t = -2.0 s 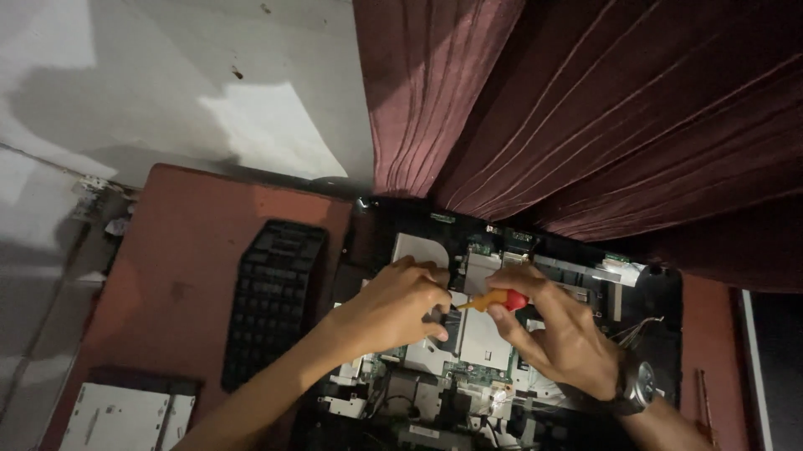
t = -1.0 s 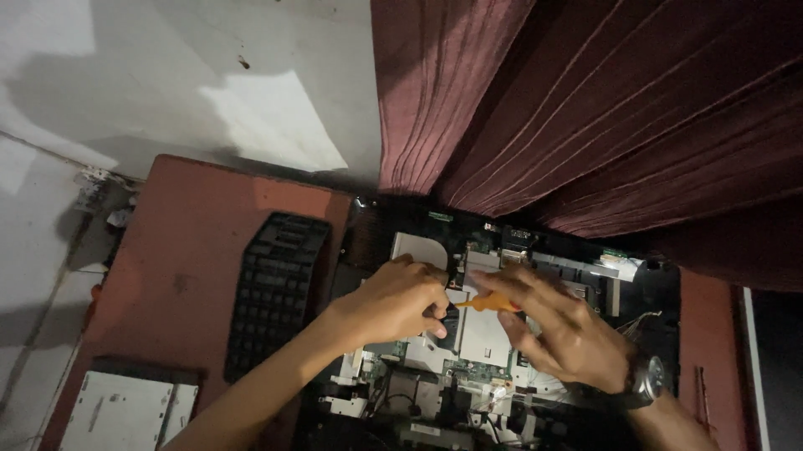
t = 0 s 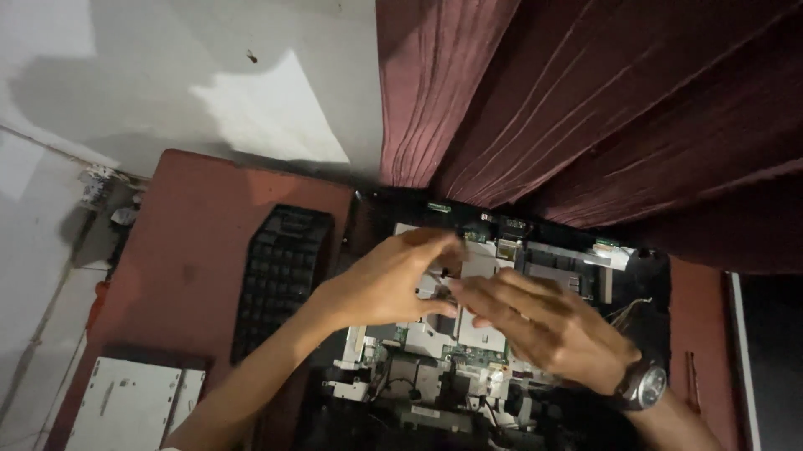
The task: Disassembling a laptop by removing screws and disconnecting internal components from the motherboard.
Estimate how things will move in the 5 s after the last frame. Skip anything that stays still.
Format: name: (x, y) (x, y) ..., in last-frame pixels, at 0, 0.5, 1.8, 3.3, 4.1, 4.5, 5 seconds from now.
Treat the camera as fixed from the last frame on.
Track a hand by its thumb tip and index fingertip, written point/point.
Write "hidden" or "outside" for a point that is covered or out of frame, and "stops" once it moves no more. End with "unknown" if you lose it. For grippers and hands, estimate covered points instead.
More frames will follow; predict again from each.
orange screwdriver with red cap: (490, 277) (487, 287) (476, 296) (482, 300) (480, 290) stops
left hand: (457, 323)/(463, 272) (489, 308)/(488, 236) (482, 305)/(482, 261) (489, 317)/(496, 243) (481, 316)/(463, 217) (489, 315)/(487, 244) (486, 310)/(477, 236)
right hand: (502, 307)/(466, 292) (470, 300)/(505, 279) (470, 329)/(457, 259) (540, 296)/(469, 286) (508, 297)/(490, 271) (502, 311)/(483, 282) (506, 289)/(493, 283)

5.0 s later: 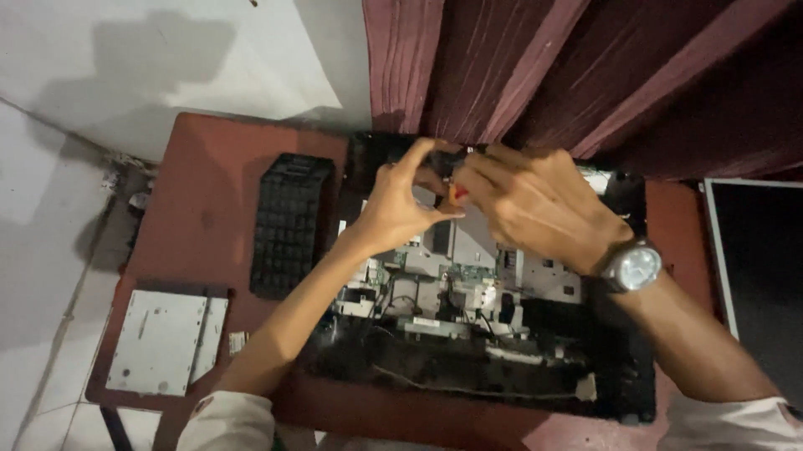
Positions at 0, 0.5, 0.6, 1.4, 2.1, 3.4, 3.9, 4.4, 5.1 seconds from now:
orange screwdriver with red cap: (455, 193) (577, 185) (586, 193) (552, 267) (541, 262) (489, 184) (475, 167) (472, 169) (447, 189)
left hand: (469, 215)/(455, 145) (461, 273)/(458, 226) (463, 318)/(467, 280) (311, 313)/(303, 295) (258, 366)/(243, 311) (404, 338)/(399, 277) (437, 275)/(448, 233) (439, 274)/(449, 235) (461, 203)/(459, 145)
right hand: (482, 186)/(471, 182) (584, 207)/(606, 186) (598, 213)/(608, 187) (530, 250)/(525, 249) (524, 248)/(518, 233) (492, 209)/(498, 166) (477, 185)/(473, 147) (479, 183)/(470, 152) (497, 201)/(459, 202)

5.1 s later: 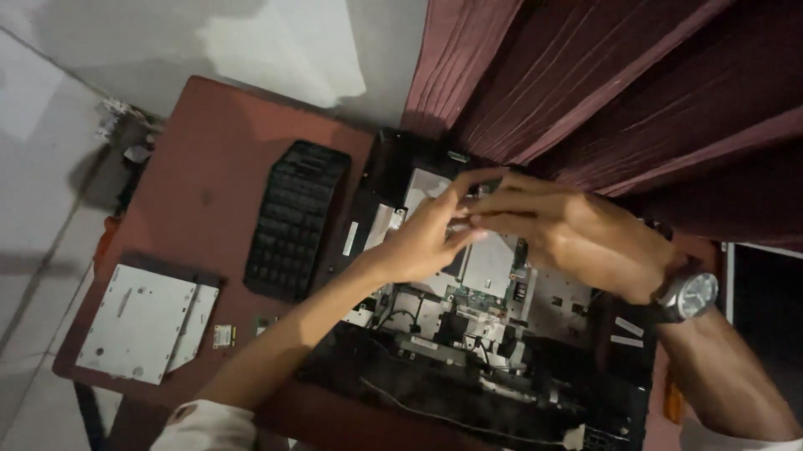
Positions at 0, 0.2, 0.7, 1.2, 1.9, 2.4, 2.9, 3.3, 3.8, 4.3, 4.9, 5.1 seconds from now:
orange screwdriver with red cap: (474, 220) (492, 222) (498, 227) (504, 233) (498, 228) (494, 225) hidden hidden hidden hidden (495, 280) (502, 273)
left hand: (487, 238)/(496, 176) (488, 238)/(497, 189) (503, 246)/(493, 215) (505, 255)/(499, 232) (506, 238)/(493, 222) (495, 232)/(478, 226) (508, 239)/(511, 218) (502, 253)/(518, 197) (502, 255)/(522, 189) (486, 249)/(526, 158) (456, 278)/(480, 259) (457, 279)/(469, 270)
right hand: (526, 244)/(486, 239) (509, 240)/(479, 198) (528, 224)/(479, 241) (498, 247)/(486, 214) (494, 233)/(472, 202) (496, 250)/(488, 202) (496, 256)/(474, 224) (534, 243)/(482, 234) (527, 240)/(483, 248) (498, 255)/(454, 226) (519, 282)/(504, 271) (511, 281)/(502, 268)

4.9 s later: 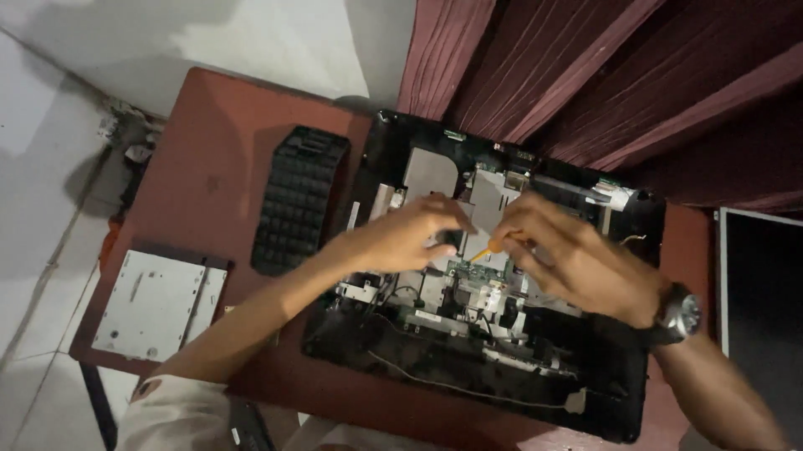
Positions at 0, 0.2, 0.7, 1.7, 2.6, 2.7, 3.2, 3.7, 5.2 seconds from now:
orange screwdriver with red cap: (492, 247) (498, 238) (492, 236) hidden (487, 242) hidden hidden hidden (459, 240)
left hand: (455, 253)/(477, 233) (456, 254)/(467, 246) (456, 255)/(467, 249) (488, 258)/(520, 191) (503, 271)/(517, 202) (497, 271)/(527, 181) (490, 272)/(515, 169) (488, 266)/(505, 180) (429, 255)/(434, 247)
right hand: (515, 246)/(500, 237) (507, 245)/(498, 234) (502, 240)/(494, 229) (536, 265)/(473, 250) (507, 252)/(493, 246) (542, 253)/(479, 242) (524, 242)/(480, 233) (511, 245)/(470, 235) (481, 245)/(457, 242)

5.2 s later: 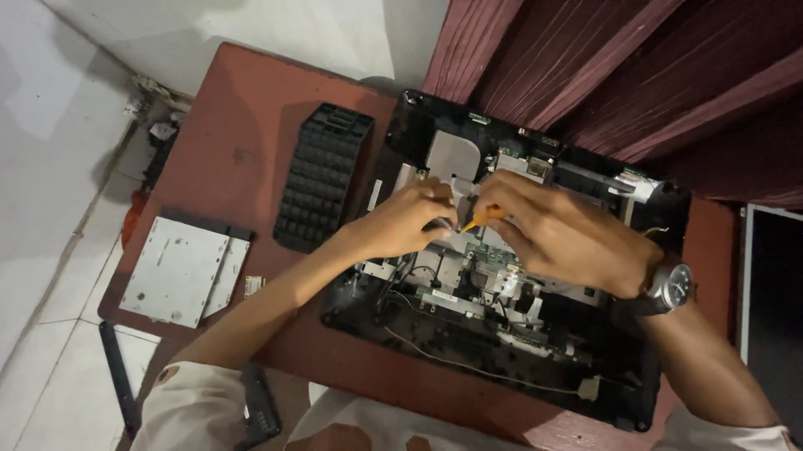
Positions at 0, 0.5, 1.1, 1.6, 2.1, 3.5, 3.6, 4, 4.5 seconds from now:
orange screwdriver with red cap: (484, 217) (483, 209) hidden hidden (493, 200) (482, 220) (490, 217) (559, 199) (695, 158)
silver metal motherboard shield plate: (469, 204) (469, 204) (469, 204) (469, 204) (469, 204) (469, 204) (469, 204) (489, 197) (402, 121)
left hand: (449, 236)/(454, 228) (453, 237)/(457, 227) (487, 226)/(522, 162) (484, 237)/(521, 155) (496, 245)/(525, 167) (496, 244)/(502, 206) (478, 242)/(499, 197) (484, 236)/(500, 191) (384, 172)/(406, 117)
right hand: (506, 222)/(482, 219) (485, 207)/(489, 199) (521, 233)/(460, 220) (515, 229)/(477, 229) (498, 217)/(470, 220) (491, 221)/(480, 214) (509, 219)/(494, 217) (579, 224)/(587, 198) (747, 179)/(705, 178)

